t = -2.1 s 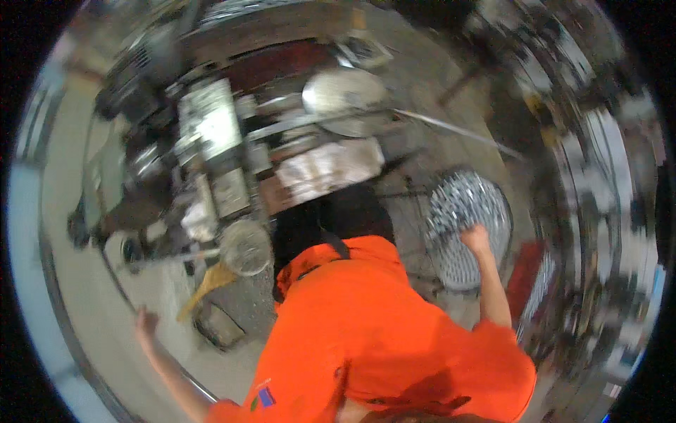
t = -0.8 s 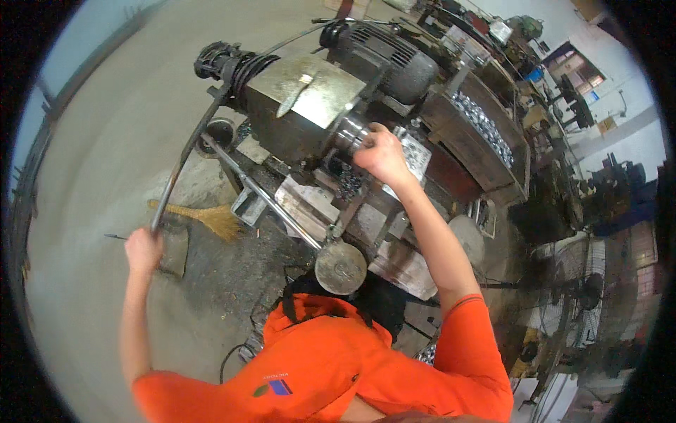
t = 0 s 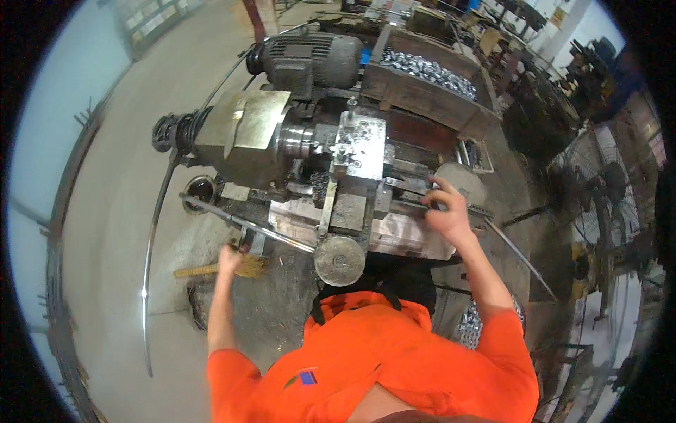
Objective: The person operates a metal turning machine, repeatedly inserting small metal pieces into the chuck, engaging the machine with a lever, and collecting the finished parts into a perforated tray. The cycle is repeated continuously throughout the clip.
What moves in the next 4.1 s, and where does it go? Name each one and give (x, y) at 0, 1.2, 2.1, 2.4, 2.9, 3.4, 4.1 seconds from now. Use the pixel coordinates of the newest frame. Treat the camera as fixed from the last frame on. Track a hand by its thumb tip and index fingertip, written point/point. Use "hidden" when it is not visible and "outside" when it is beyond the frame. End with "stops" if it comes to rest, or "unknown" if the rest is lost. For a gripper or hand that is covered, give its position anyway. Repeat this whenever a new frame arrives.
long curved steel clamping lever: (150, 249) (150, 249) (150, 249) (150, 249) (150, 249) (157, 239) (174, 237)
long steel feed lever on large disc: (523, 257) (468, 284) (523, 254) stops
small shiny metal fitting: (321, 145) (321, 145) (321, 145) (321, 145) (321, 145) (321, 145) (307, 146)
left hand: (245, 247)/(235, 243) (217, 201)/(219, 212) (209, 217)/(214, 221) (250, 238)/(238, 238) (251, 243)/(239, 240) (153, 247)/(143, 241) (183, 271)/(175, 283)
right hand: (432, 212)/(428, 201) (463, 316)/(462, 311) (496, 257)/(517, 240) (459, 287)/(467, 272) (469, 249)/(469, 235) (325, 160)/(323, 150) (313, 161)/(313, 154)

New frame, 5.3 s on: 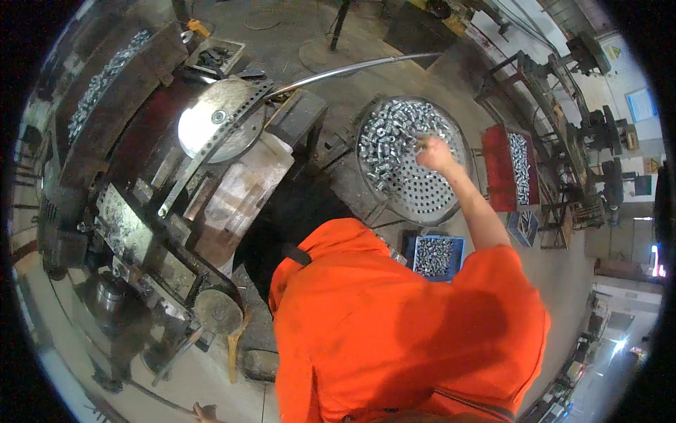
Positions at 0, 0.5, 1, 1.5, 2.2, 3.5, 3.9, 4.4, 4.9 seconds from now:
long curved steel clamping lever: (164, 399) (169, 402) (171, 403) (191, 409) (208, 411) outside stops
long steel feed lever on large disc: (354, 67) (354, 67) (354, 67) (354, 67) (354, 67) (354, 67) (354, 67) (347, 68) (329, 158)
lathe carriage with square steel tool block: (125, 224) (125, 224) (125, 224) (125, 224) (125, 224) (125, 224) (125, 224) (122, 236) (115, 246)
small shiny metal fitting: hidden hidden (401, 159) (416, 149) (115, 266) (114, 263) (118, 276) stops
left hand: (193, 397)/(197, 400) (193, 399)/(198, 401) (195, 400)/(200, 403) (199, 404)/(201, 404) (234, 407)/(233, 415) outside (209, 334)/(203, 337) (177, 369)/(177, 369) (164, 363)/(170, 364)
right hand: (418, 157)/(414, 146) (408, 167)/(404, 163) (405, 161)/(405, 158) (416, 155)/(419, 152) (122, 273)/(115, 273) (117, 278)/(113, 273) (230, 126)/(221, 121) (362, 74)/(358, 62) (364, 174)/(363, 170)

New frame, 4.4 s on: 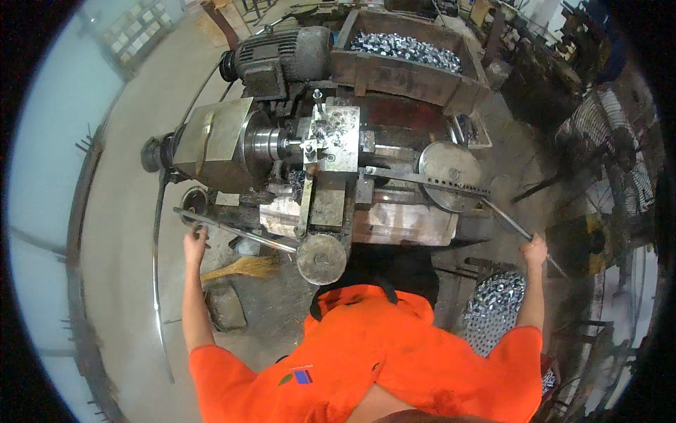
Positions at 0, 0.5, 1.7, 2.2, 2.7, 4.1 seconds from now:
long steel feed lever on large disc: (526, 235) (475, 271) (531, 234) stops
left hand: (205, 227)/(202, 225) (208, 212)/(207, 218) (236, 238)/(226, 239) (249, 245)/(239, 246) (232, 262)/(230, 260) (170, 284)/(165, 289)
right hand: (527, 246)/(532, 237) (471, 302)/(472, 299) (482, 263)/(495, 244) (458, 240)/(456, 222) outside (291, 161)/(291, 152)

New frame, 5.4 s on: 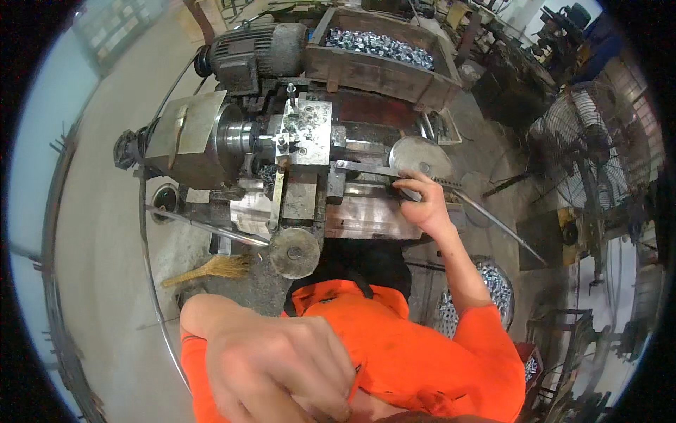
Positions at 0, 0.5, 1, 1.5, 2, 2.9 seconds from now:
long curved steel clamping lever: (147, 264) (147, 264) (147, 264) (147, 264) (147, 264) (138, 281)
small shiny metal fitting: (401, 190) (411, 199) (447, 228) (470, 318) hidden hidden
small shiny metal fitting: hidden hidden hidden hidden (454, 317) (266, 135)
left hand: outside outside (273, 297)/(290, 279) (245, 208)/(244, 201) (251, 223)/(250, 210) (160, 303)/(150, 296)
right hand: (406, 204)/(397, 183) (417, 214)/(408, 195) (450, 237)/(449, 219) (464, 323)/(465, 319) (450, 322)/(452, 317) (277, 149)/(275, 140)

